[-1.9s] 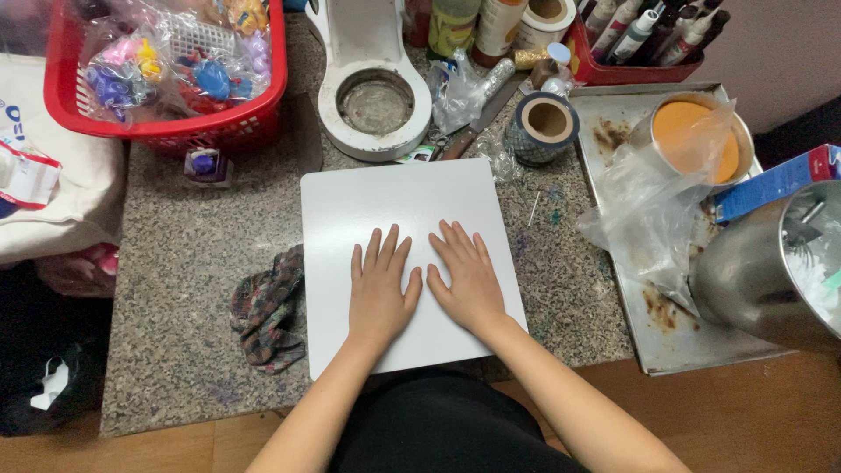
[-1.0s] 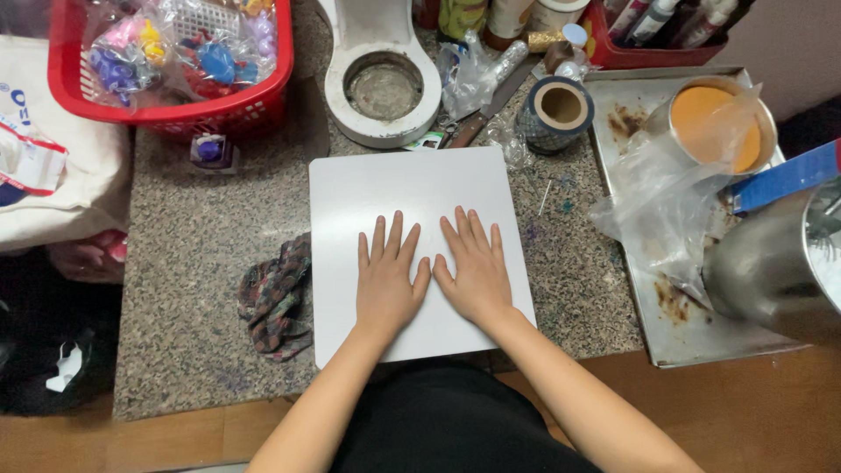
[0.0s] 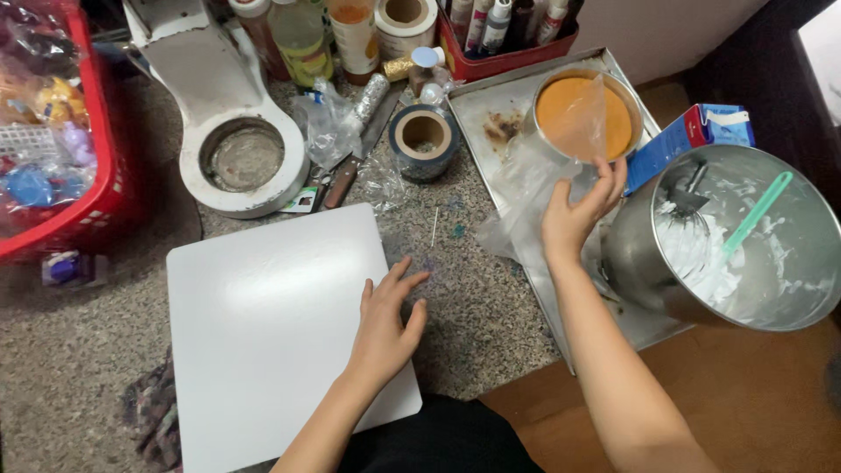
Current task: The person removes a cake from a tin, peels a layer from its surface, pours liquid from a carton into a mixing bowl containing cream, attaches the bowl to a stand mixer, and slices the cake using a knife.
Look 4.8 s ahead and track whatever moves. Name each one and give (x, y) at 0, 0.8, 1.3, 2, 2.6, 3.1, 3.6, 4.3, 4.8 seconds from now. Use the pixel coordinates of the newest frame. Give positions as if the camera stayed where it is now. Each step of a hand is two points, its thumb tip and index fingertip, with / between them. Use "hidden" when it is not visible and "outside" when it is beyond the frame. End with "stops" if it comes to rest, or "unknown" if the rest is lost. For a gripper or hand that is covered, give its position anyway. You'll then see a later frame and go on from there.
clear plastic bag: (545, 191) (549, 201) (500, 246) stops
round sponge cake: (583, 117) (583, 117) (591, 121) (455, 132) (279, 362) (254, 380) (251, 383) (231, 334) (228, 368)
round metal cake tin ring: (583, 120) (583, 120) (593, 122) (458, 129) (294, 354) (276, 367) (273, 367) (255, 345) (252, 368)
left hand: (421, 305)/(423, 275) (477, 285)/(481, 259) (478, 284)/(482, 260) (337, 251)/(331, 230) (183, 407)/(227, 352) (153, 406)/(220, 352) (140, 408)/(217, 344) (157, 437)/(243, 364) (198, 361)/(252, 322)
right hand: (568, 181)/(599, 160) (595, 178)/(606, 177) (588, 158)/(578, 162) (519, 182)/(513, 184) (365, 287)/(346, 283) (344, 319)/(323, 304) (341, 324)/(319, 298) (331, 300)/(302, 290) (315, 313)/(289, 303)

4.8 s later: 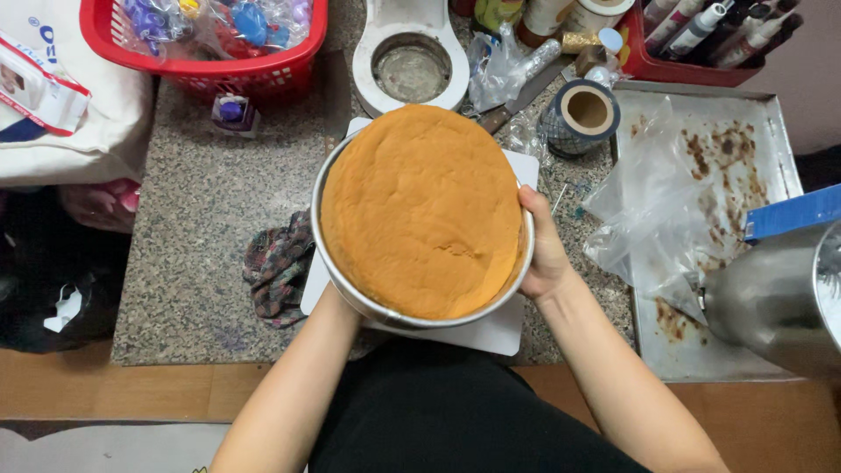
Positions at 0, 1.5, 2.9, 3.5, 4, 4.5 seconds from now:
round sponge cake: (422, 210) (422, 170) (387, 201) (405, 190) (393, 190) (391, 183)
round metal cake tin ring: (422, 226) (413, 259) (248, 310) (264, 267) (267, 269) (270, 272)
round crumb-coated tin base: hidden hidden (359, 206) (381, 198) (380, 198) (380, 191)
left hand: (386, 199)/(423, 190) (356, 190)/(404, 169) (353, 195)/(365, 172) (381, 170)/(378, 158) (378, 172)/(375, 156) (379, 176)/(379, 149)
right hand: (524, 185)/(474, 180) (477, 222)/(448, 210) (427, 185)/(405, 148) (423, 156)/(411, 123) (389, 172)/(375, 144) (401, 172)/(385, 144)

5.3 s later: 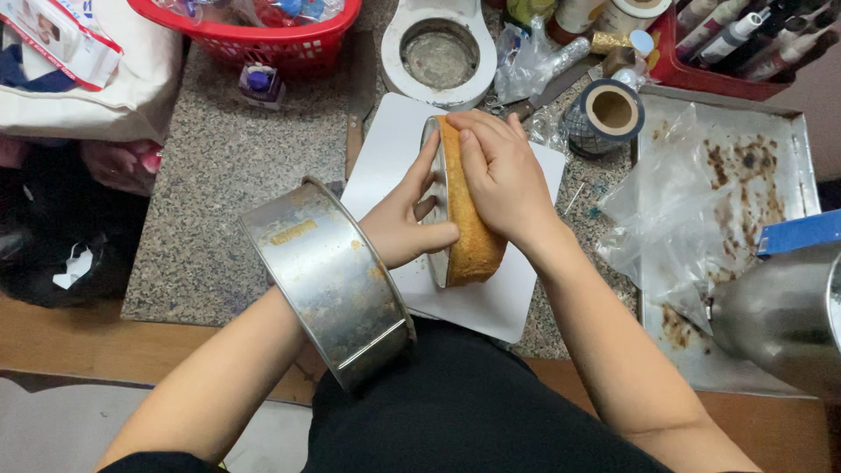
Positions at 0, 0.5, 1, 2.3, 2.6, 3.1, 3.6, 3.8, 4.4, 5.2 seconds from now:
round sponge cake: (470, 200) (485, 211) (471, 179) (463, 206) (458, 181) (447, 183) (451, 194) (450, 196) (444, 162) (448, 177)
round metal cake tin ring: (330, 284) (332, 294) (319, 285) (321, 280) (307, 295) (310, 273) (297, 274) (292, 277) (303, 295) (294, 275)
round crumb-coated tin base: (436, 201) (447, 212) (434, 181) (429, 212) (424, 183) (415, 188) (417, 194) (417, 197) (412, 167) (418, 178)
left hand: (452, 228)/(430, 135) (464, 262)/(454, 147) (436, 186)/(443, 158) (437, 202)/(403, 139) (432, 208)/(421, 123) (436, 195)/(385, 125) (436, 210)/(399, 132) (441, 217)/(399, 133) (427, 198)/(401, 120) (431, 208)/(402, 119)
right hand: (468, 135)/(452, 124) (520, 121)/(468, 140) (524, 169)/(532, 122) (501, 122)/(465, 128) (512, 140)/(489, 118) (481, 140)/(484, 99) (440, 136)/(422, 119) (450, 141)/(435, 108) (490, 137)/(499, 101) (434, 130)/(419, 109)

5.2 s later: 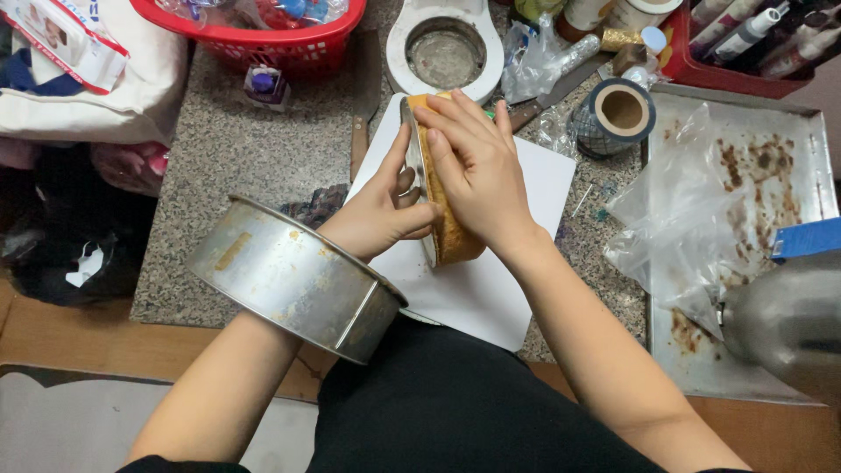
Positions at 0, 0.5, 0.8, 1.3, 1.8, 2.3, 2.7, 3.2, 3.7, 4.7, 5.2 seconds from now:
round sponge cake: (449, 180) (453, 183) (453, 162) (441, 173) (450, 176) (449, 172) (490, 154) (461, 178) (455, 189) (433, 207) (433, 207)
round metal cake tin ring: (297, 279) (301, 292) (305, 302) (308, 289) (300, 284) (278, 302) (232, 334) (191, 336) (199, 332) (309, 229) (449, 94)
round crumb-coated tin base: (419, 181) (423, 186) (422, 167) (415, 180) (414, 179) (391, 185) (335, 199) (265, 180) (281, 179) (494, 115) (608, 82)
left hand: (432, 212)/(404, 123) (441, 230)/(407, 130) (446, 221)/(423, 117) (438, 200)/(391, 130) (434, 206)/(398, 132) (401, 215)/(377, 142) (289, 225)/(316, 180) (181, 219)/(215, 162) (197, 216)/(237, 157) (399, 91)/(465, 63) (475, 36)/(565, 44)
right hand: (434, 134)/(419, 113) (481, 112)/(479, 88) (487, 124)/(514, 93) (458, 122)/(455, 85) (449, 123)/(444, 96) (451, 222)/(482, 151) (539, 165)/(522, 144) (530, 186)/(497, 164) (515, 189)/(485, 173) (421, 226)/(352, 299) (574, 159)/(493, 146)

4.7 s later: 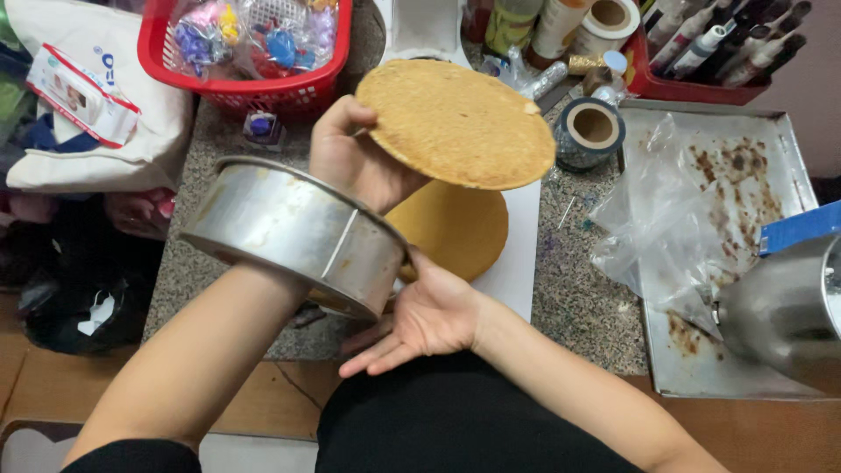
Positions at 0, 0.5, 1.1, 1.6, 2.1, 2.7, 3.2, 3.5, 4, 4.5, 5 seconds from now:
white square cake board: (431, 230) (431, 230) (431, 230) (431, 230) (431, 230) (431, 230) (406, 233) stops
round metal cake tin ring: (297, 236) (409, 112) (555, 190) (666, 153) (714, 146) (733, 144) stops
round crumb-coated tin base: (455, 124) (539, 92) (561, 189) (683, 154) (726, 146) (736, 145) stops
left hand: (370, 109)/(429, 83) (432, 58)/(513, 60) (526, 159)/(574, 161) (557, 208)/(566, 203) (564, 256)/(568, 245) (535, 297)/(550, 272) (327, 274)/(297, 259) (317, 237)/(306, 218) (315, 235)/(310, 220) (310, 236)/(307, 219) (307, 233)/(305, 218)
right hand: (405, 233)/(343, 306) (536, 160)/(465, 156) (663, 224)/(620, 213) (754, 205)/(697, 190) (733, 152)/(714, 196) (584, 211)/(575, 201) (516, 225)/(523, 216) (512, 231)/(503, 233) (501, 227)/(496, 230) (498, 233)/(494, 236) (496, 237)/(492, 240)

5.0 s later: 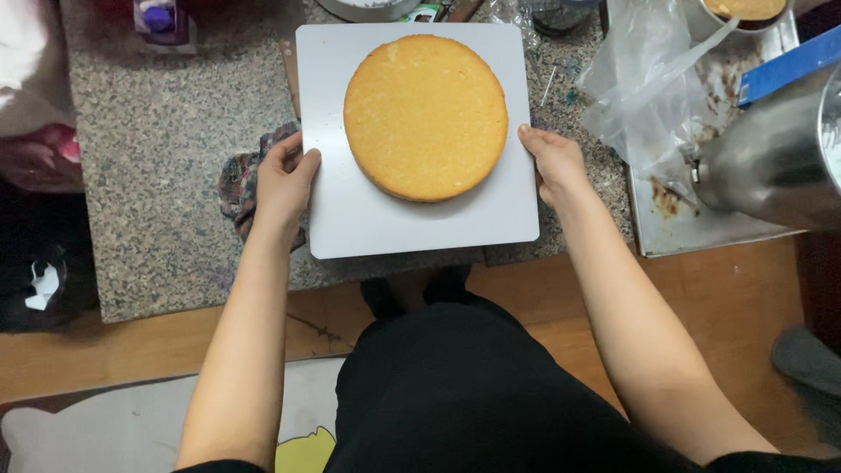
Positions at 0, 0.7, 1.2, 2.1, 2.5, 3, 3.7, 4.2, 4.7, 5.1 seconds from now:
white square cake board: (417, 138) (417, 135) (418, 134) (364, 150) stops
blue and red carton: (791, 66) (791, 66) (791, 66) (791, 66) (791, 66) (791, 66) (788, 56) (764, 63) (768, 64) (777, 68)
left hand: (315, 154)/(306, 138) (347, 180)/(341, 157) (345, 178)/(337, 146) (707, 222)/(691, 234) (825, 147)/(814, 121) outside outside outside outside outside
right hand: (523, 129)/(516, 134) (555, 163)/(568, 148) (515, 183)/(531, 171) (816, 227)/(823, 221) outside outside outside outside outside outside

